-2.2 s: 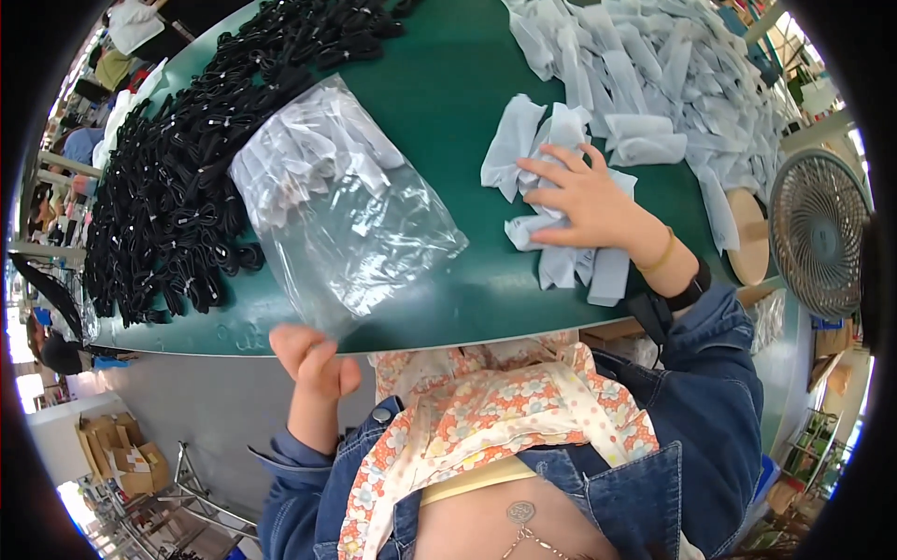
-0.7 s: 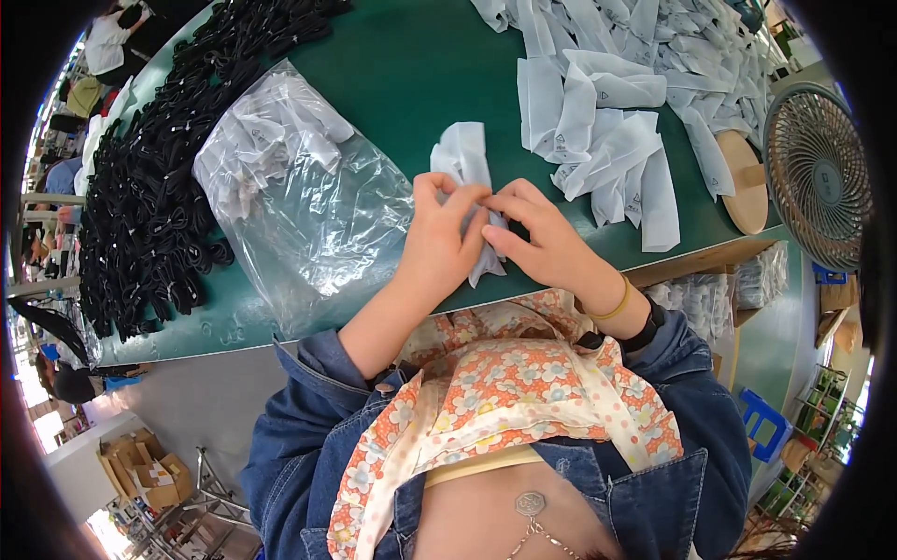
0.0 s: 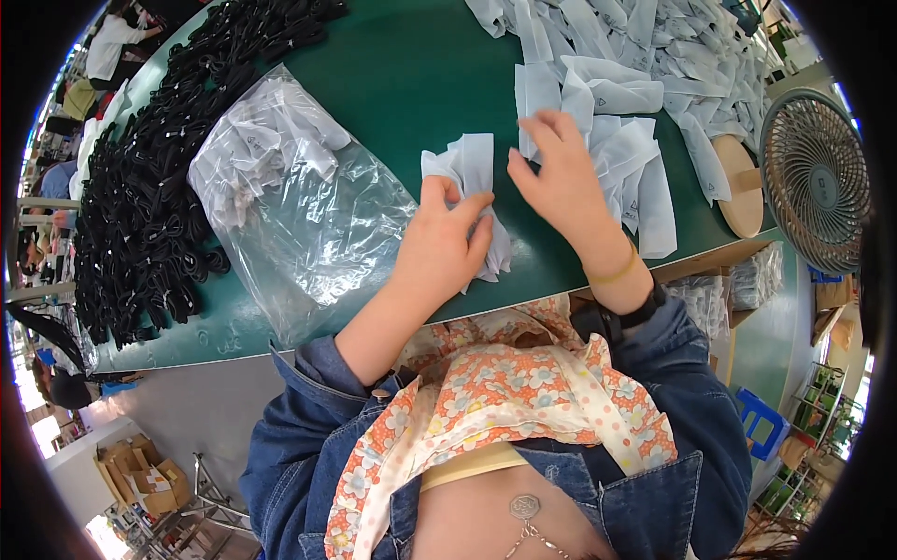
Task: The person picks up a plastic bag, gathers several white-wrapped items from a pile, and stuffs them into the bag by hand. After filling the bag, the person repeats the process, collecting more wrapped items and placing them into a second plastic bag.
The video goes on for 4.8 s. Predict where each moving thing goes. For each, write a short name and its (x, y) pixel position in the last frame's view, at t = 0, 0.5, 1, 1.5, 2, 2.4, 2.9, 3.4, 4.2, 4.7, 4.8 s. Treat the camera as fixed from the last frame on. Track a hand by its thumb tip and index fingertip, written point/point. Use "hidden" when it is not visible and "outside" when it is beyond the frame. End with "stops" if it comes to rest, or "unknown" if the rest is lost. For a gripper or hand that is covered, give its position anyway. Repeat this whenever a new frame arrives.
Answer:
bunch of white-wrapped items: (469, 196) (470, 198) (480, 210) (480, 203) (494, 202) (481, 205) (470, 207) (502, 245) (493, 236) (492, 191) (418, 242)
left hand: (485, 223)/(486, 200) (484, 224)/(486, 200) (482, 232)/(501, 193) (483, 233)/(511, 196) (479, 232)/(508, 195) (449, 225)/(457, 188) (452, 266)/(462, 213) (498, 290)/(508, 202) (458, 283)/(459, 202) (333, 213)/(348, 180) (327, 200)/(348, 169)
right hand: (512, 176)/(509, 144) (543, 208)/(540, 179) (543, 200)/(546, 166) (521, 220)/(523, 201) (556, 227)/(570, 205) (521, 217)/(535, 162) (508, 277)/(489, 187) (538, 304)/(502, 234) (538, 268)/(493, 224) (538, 270)/(490, 203) (489, 305)/(433, 240)

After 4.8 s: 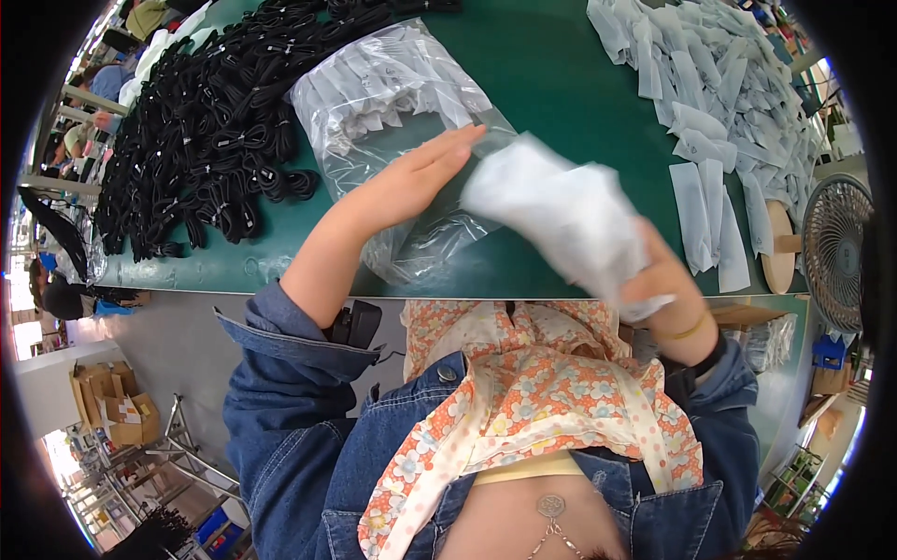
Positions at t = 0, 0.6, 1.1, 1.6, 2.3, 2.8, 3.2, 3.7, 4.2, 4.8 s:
clear plastic bag: (404, 143) (383, 111) (405, 101) (424, 110) (427, 93) (430, 101) (419, 106) (424, 103) (424, 118) (445, 118)
bunch of white-wrapped items: (563, 217) (420, 110) (395, 76) hidden hidden hidden hidden hidden hidden hidden
bunch of white-wrapped items: hidden hidden hidden hidden hidden hidden hidden (623, 26) (624, 32) (593, 112)
left hand: (462, 154)/(481, 134) (520, 160)/(526, 111) (524, 164)/(513, 111) (466, 42)/(461, 7) (474, 191)/(484, 136) (532, 228)/(512, 169) (525, 248)/(509, 185) (480, 278)/(471, 233) (421, 288)/(421, 262) (424, 270)/(431, 249)
right hand: (623, 289)/(570, 220) (439, 150)/(457, 105) (392, 77)/(417, 37) (431, 104)/(428, 76) (478, 139)/(473, 122) (486, 121)/(483, 115) (466, 99)/(468, 96) (437, 187)/(418, 175) (607, 31)/(630, 13) (586, 130)/(590, 80)

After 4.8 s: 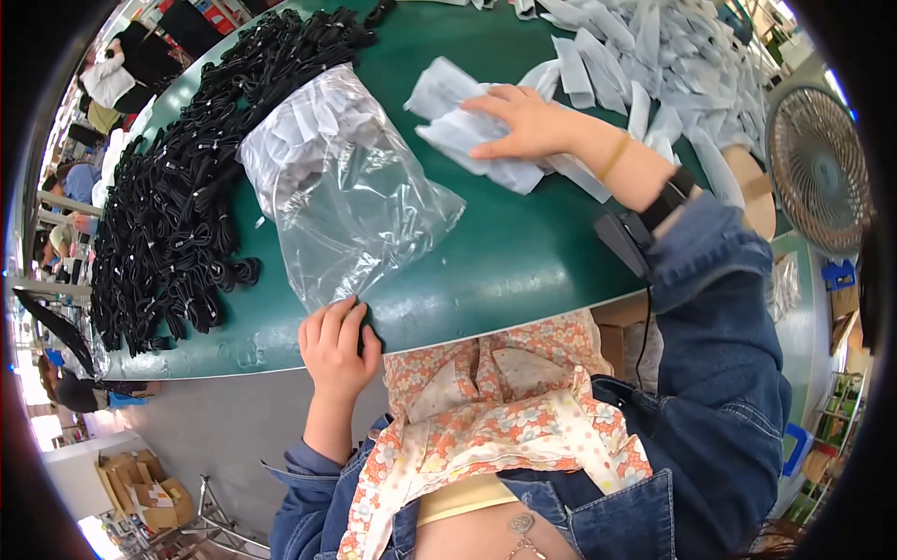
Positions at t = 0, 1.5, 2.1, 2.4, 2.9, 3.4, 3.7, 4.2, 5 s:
bunch of white-wrapped items: (484, 129) (488, 249) (475, 246) (460, 244) (469, 238) (472, 242) (468, 242) stops
white-wrapped item: hidden (583, 147) (583, 147) (583, 147) (583, 147) (571, 188) (566, 219) (566, 219) (500, 263)
left hand: (363, 330)/(362, 310) (459, 221)/(436, 207) (494, 272)/(457, 241) (493, 290)/(483, 250) (494, 292)/(488, 248) (493, 291)/(496, 247) (493, 293)/(492, 247) (493, 292)/(495, 243) (498, 296)/(501, 242)
right hand: (485, 148)/(480, 95) (495, 211)/(507, 169) (487, 247)/(493, 201) (492, 236)/(481, 208) (514, 242)/(507, 228) (580, 182)/(576, 166) (530, 243)/(529, 205) (500, 284)/(496, 248) (519, 233)/(504, 222)

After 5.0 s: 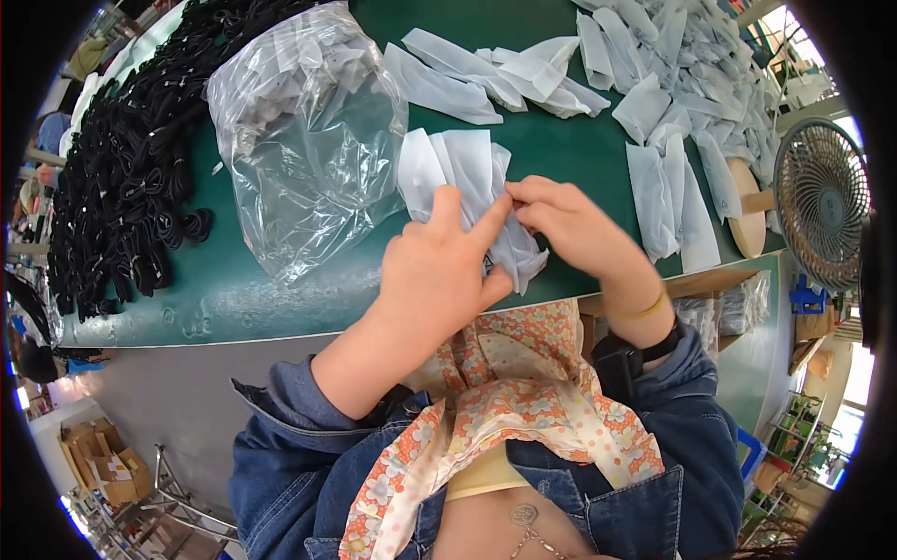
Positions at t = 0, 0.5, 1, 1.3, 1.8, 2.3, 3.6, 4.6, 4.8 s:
clear plastic bag: (306, 137) (306, 137) (306, 137) (306, 137) (306, 137) (309, 129) (287, 140) (313, 138) (313, 138)
bunch of white-wrapped items: (467, 196) (474, 200) (468, 207) (464, 198) (521, 226) (579, 128) (277, 167) stops
bunch of white-wrapped items: (448, 77) (448, 77) (448, 77) (448, 77) (448, 77) (448, 77) (448, 77) (514, 207) (516, 215)
white-wrapped item: (540, 66) (555, 34) (521, 175) (480, 151) hidden hidden hidden hidden hidden
left hand: (489, 271)/(501, 209) (496, 274)/(505, 211) (443, 268)/(437, 238) (464, 297)/(476, 259) (505, 280)/(525, 186) (307, 203)/(304, 186) (289, 283)/(269, 309) (486, 245)/(510, 218) (483, 247)/(499, 222)
right hand: (521, 201)/(503, 188) (585, 67)/(584, 50) (515, 235)/(530, 192) (506, 265)/(500, 160) (550, 261)/(507, 202) (566, 236)/(565, 133) (369, 246)/(355, 192) (558, 231)/(549, 200) (558, 225)/(552, 195)

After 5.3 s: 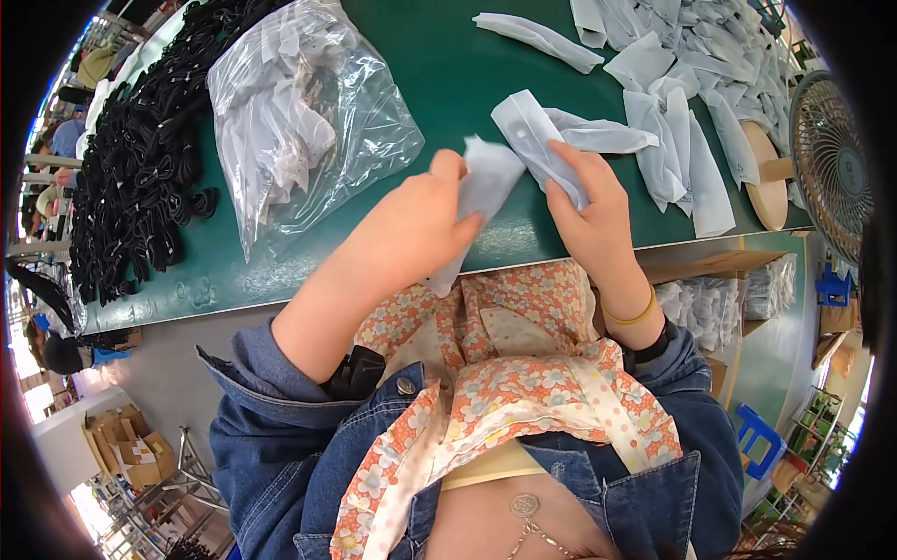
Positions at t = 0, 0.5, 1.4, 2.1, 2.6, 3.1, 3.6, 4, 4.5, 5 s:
bunch of white-wrapped items: (502, 182) (483, 164) (496, 162) (503, 166) (501, 166) (506, 166) (507, 171) (492, 171) (509, 229) (509, 207)
white-wrapped item: (540, 39) (540, 39) (540, 39) (542, 37) (519, 131) (523, 130) (520, 130) (509, 134) hidden hidden
white-wrapped item: (600, 134) (600, 134) (600, 134) (536, 171) (526, 180) (530, 181) (526, 180) hidden hidden hidden
left hand: (473, 218)/(451, 181) (493, 200)/(480, 153) (514, 207)/(521, 172) (510, 202)/(529, 158) (509, 209)/(536, 161) (515, 217)/(538, 167) (504, 210)/(537, 162) (453, 225)/(462, 186) (475, 245)/(485, 170) (432, 254)/(441, 169)
right hand: (548, 190)/(548, 148) (506, 231)/(514, 163) (553, 197)/(542, 165) (575, 67)/(576, 52) (568, 184)/(576, 176) (669, 10)/(660, 15) (570, 143)/(576, 108) (526, 169)/(536, 117) (536, 266)/(484, 193) (544, 249)/(498, 193)

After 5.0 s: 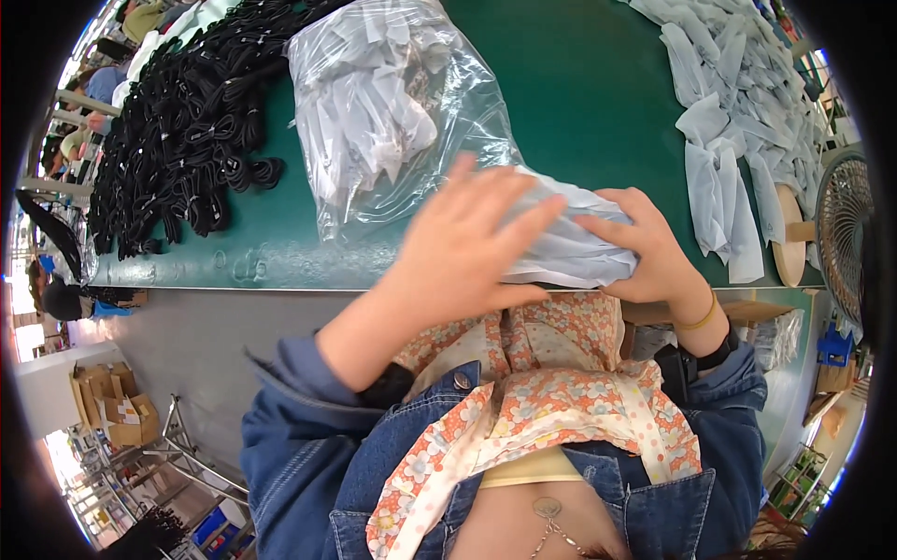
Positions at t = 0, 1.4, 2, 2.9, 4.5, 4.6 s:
clear plastic bag: (395, 112) (392, 89) (396, 96) (413, 104) stops
bunch of white-wrapped items: (572, 235) (478, 108) (433, 114) hidden hidden hidden
bunch of white-wrapped items: (720, 207) (720, 207) (720, 207) (593, 211) stops
left hand: (512, 268)/(546, 191) (440, 148)/(431, 122) (511, 149)/(502, 99) (546, 252)/(574, 218) (582, 237)/(566, 189) (584, 237)/(569, 189)
right hand: (605, 279)/(580, 222) (493, 140)/(523, 101) (535, 149)/(540, 148) (652, 208)/(664, 175) (598, 192)/(617, 158) (598, 193)/(617, 159)

